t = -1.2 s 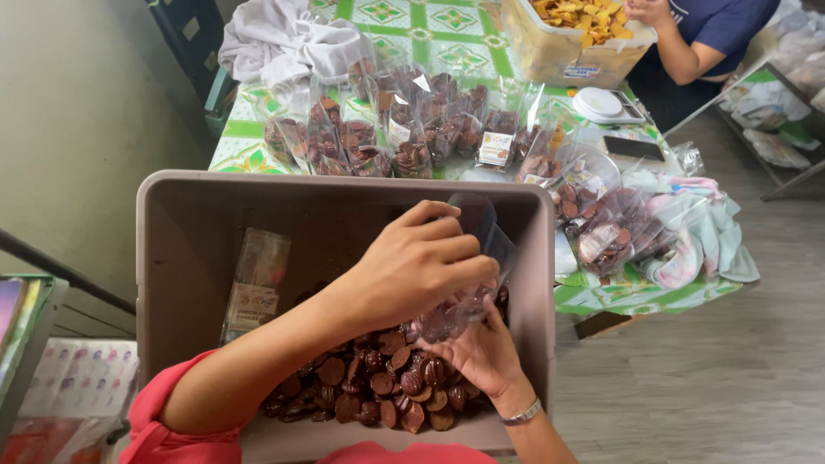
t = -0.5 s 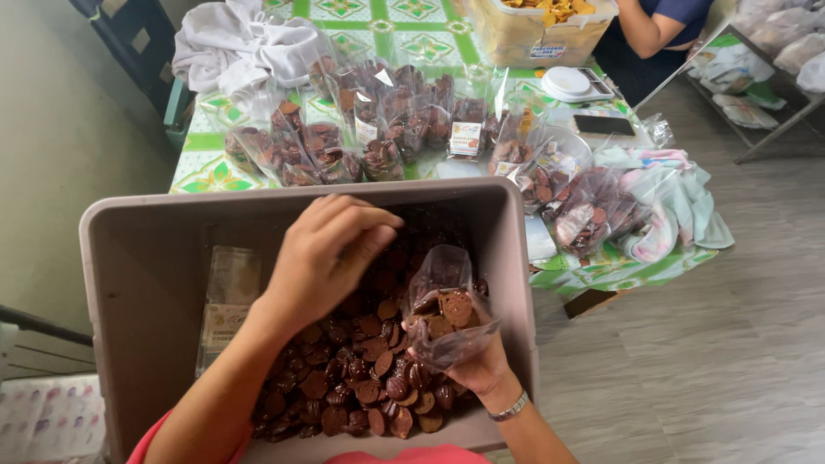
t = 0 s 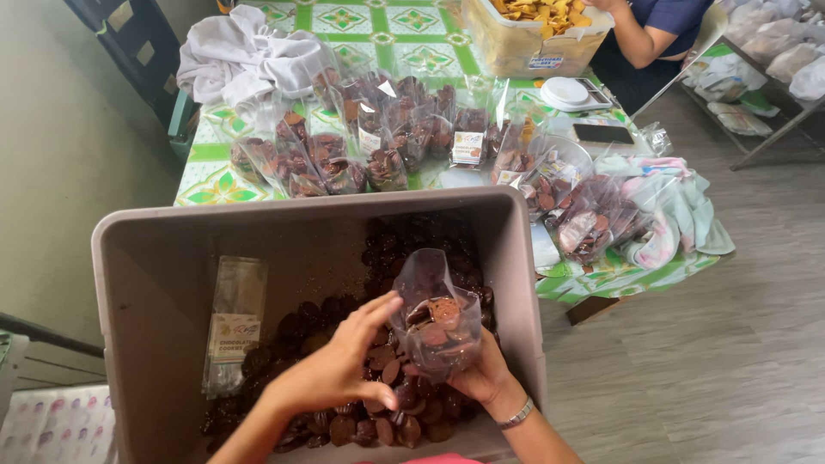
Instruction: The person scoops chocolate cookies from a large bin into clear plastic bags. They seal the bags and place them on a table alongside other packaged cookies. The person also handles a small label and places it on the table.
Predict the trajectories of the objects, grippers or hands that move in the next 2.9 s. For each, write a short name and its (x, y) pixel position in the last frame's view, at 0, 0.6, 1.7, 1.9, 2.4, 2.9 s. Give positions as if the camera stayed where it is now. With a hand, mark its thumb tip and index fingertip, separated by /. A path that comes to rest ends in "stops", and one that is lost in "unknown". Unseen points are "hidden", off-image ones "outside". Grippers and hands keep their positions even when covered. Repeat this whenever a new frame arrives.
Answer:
clear plastic bag of chocolate cookies: (437, 325) (442, 344) (413, 398) (464, 380) (568, 228) (556, 217)
left hand: (395, 402)/(395, 302) (426, 378)/(443, 355) (410, 404)/(417, 381) (401, 402)/(404, 371) (400, 387)/(404, 371) (405, 388)/(409, 366)
right hand: (468, 310)/(429, 309) (448, 316)/(402, 336) (428, 390)/(413, 370) (505, 362)/(489, 355) (586, 208)/(589, 198) (530, 251)/(581, 228)

